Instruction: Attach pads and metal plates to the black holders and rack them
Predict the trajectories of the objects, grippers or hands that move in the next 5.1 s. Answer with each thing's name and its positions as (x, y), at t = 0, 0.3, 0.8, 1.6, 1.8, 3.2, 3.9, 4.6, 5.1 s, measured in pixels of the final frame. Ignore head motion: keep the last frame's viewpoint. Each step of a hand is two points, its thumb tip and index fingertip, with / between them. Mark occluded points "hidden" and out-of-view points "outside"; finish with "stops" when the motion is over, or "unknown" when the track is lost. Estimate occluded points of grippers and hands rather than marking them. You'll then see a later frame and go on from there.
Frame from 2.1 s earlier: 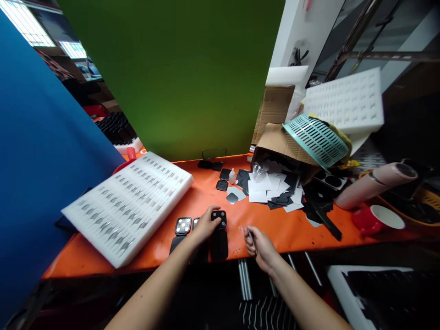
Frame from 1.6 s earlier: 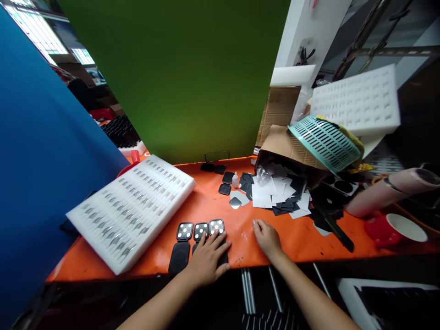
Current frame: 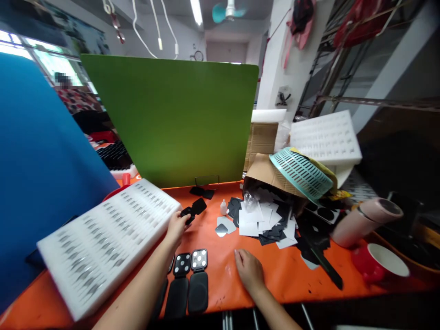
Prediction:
black hinged holder: (194, 210) (152, 256) (187, 317) (206, 298) (206, 298) (197, 312) outside (209, 316) (205, 310)
small thin metal tool: (240, 258) (242, 256) (237, 268) (211, 301) (211, 302) (215, 301) hidden hidden (227, 302)
left hand: (190, 212)/(190, 211) (150, 236)/(155, 235) (198, 308)/(200, 301) (207, 325)/(212, 278) (211, 319)/(213, 278) (203, 299)/(211, 294) outside/(217, 317) outside/(214, 299) (213, 308)/(218, 293)
right hand: (238, 252)/(237, 261) (241, 255)/(237, 251) (235, 269)/(231, 266) (206, 314)/(207, 309) (203, 312)/(209, 314) (216, 287)/(210, 303) unknown

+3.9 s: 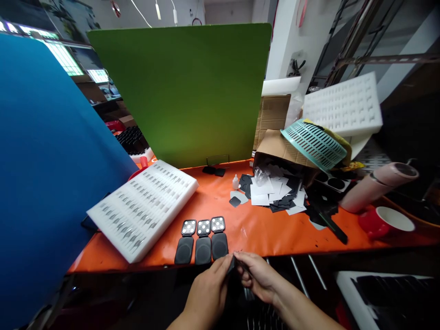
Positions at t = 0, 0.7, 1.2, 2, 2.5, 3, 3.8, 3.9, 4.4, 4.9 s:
black hinged holder: (232, 270) (231, 256) (227, 252) (228, 252) (234, 253) (224, 250) (239, 236) (238, 233) (233, 228) (232, 229)
small thin metal tool: hidden hidden (245, 246) (234, 246) (241, 249) (234, 250) (276, 230) (273, 229) (261, 222) (258, 220)
left hand: (226, 278)/(238, 255) (231, 265)/(234, 246) (234, 250)/(237, 242) (233, 251)/(234, 241) (235, 259)/(239, 244) (228, 250)/(228, 240) (239, 229)/(238, 220) (237, 221)/(234, 211) (243, 246)/(245, 226) (225, 170)/(221, 164)

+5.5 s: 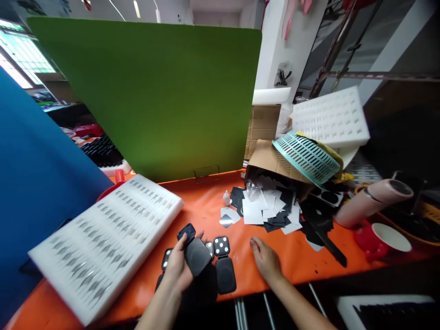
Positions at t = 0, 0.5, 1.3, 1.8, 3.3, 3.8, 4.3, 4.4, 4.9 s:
black hinged holder: (194, 250) (213, 294) (220, 296) (219, 295) (230, 327) (214, 313) (222, 321) (222, 323) (205, 311)
small thin metal tool: (256, 245) (221, 284) (225, 307) (221, 302) (242, 318) (225, 304) (227, 312) (227, 313) (222, 308)
left hand: (195, 234)/(203, 232) (216, 318)/(219, 274) (229, 318)/(235, 299) (224, 320)/(222, 271) outside/(233, 307) (219, 315)/(220, 287) outside/(224, 292) outside/(226, 295) (210, 302)/(215, 294)
right hand: (254, 242)/(250, 241) (220, 287)/(219, 291) (218, 310)/(224, 313) (223, 308)/(223, 313) (236, 303)/(240, 319) (224, 301)/(222, 314) (225, 312)/(224, 319) (222, 314)/(224, 323) (226, 299)/(221, 315)

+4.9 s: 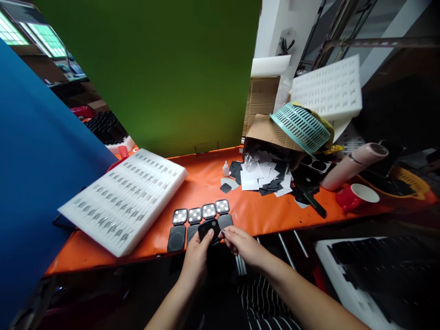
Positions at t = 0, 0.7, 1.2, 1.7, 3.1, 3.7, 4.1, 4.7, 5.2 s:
black hinged holder: (210, 237) (216, 239) (220, 239) (214, 234) (242, 225) (253, 228) (239, 212) (233, 212) (233, 212)
small thin metal tool: (223, 235) (218, 235) (223, 238) (223, 235) (313, 265) hidden hidden hidden hidden
left hand: (214, 232)/(217, 230) (218, 240)/(221, 228) (220, 244)/(226, 230) (215, 231)/(217, 226) (239, 219)/(236, 215) (249, 215)/(247, 213) (238, 230)/(237, 211) (240, 237)/(236, 214) (239, 237)/(235, 213)
right hand: (226, 229)/(222, 240) (219, 236)/(218, 239) (217, 236)/(220, 244) (225, 230)/(222, 241) (312, 265)/(313, 253) (275, 242)/(272, 227) (241, 213)/(243, 205) (237, 211)/(233, 203) (228, 162)/(219, 165)

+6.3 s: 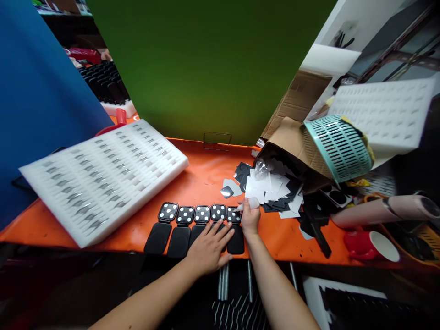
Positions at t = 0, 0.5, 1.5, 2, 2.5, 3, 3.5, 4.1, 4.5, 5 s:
small white glue bottle: (250, 204) (249, 204) (250, 210) (238, 208) (233, 208) (231, 202) (219, 206) (216, 205) (212, 199) (198, 204)
right hand: (247, 199)/(241, 203) (247, 200)/(240, 203) (246, 206)/(241, 209) (237, 206)/(234, 208) (227, 206)/(229, 209) (227, 201)/(225, 204) (215, 203)/(215, 207) (210, 202)/(212, 206) (206, 198)/(208, 201) (192, 202)/(194, 205)

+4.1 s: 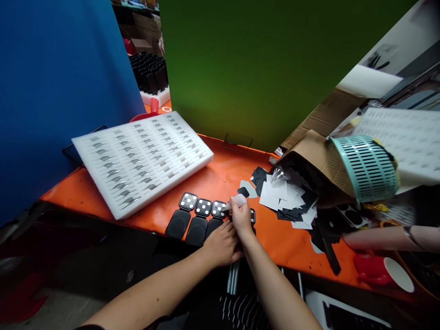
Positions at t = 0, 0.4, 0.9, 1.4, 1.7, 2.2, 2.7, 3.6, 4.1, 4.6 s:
small white glue bottle: (236, 202) (233, 196) (220, 198) (217, 197) (219, 194) (215, 193) (202, 191) (224, 173) (234, 168) (234, 168)
left hand: (246, 255)/(245, 233) (246, 254)/(246, 234) (243, 255)/(248, 232) (213, 260)/(216, 231) unknown
right hand: (233, 198)/(232, 202) (229, 194)/(228, 196) (216, 195)/(215, 198) (211, 197)/(213, 201) (213, 192)/(213, 195) (209, 190)/(208, 193) (193, 190)/(196, 192) (227, 169)/(224, 170) (244, 167)/(239, 170) (241, 195)/(247, 190)

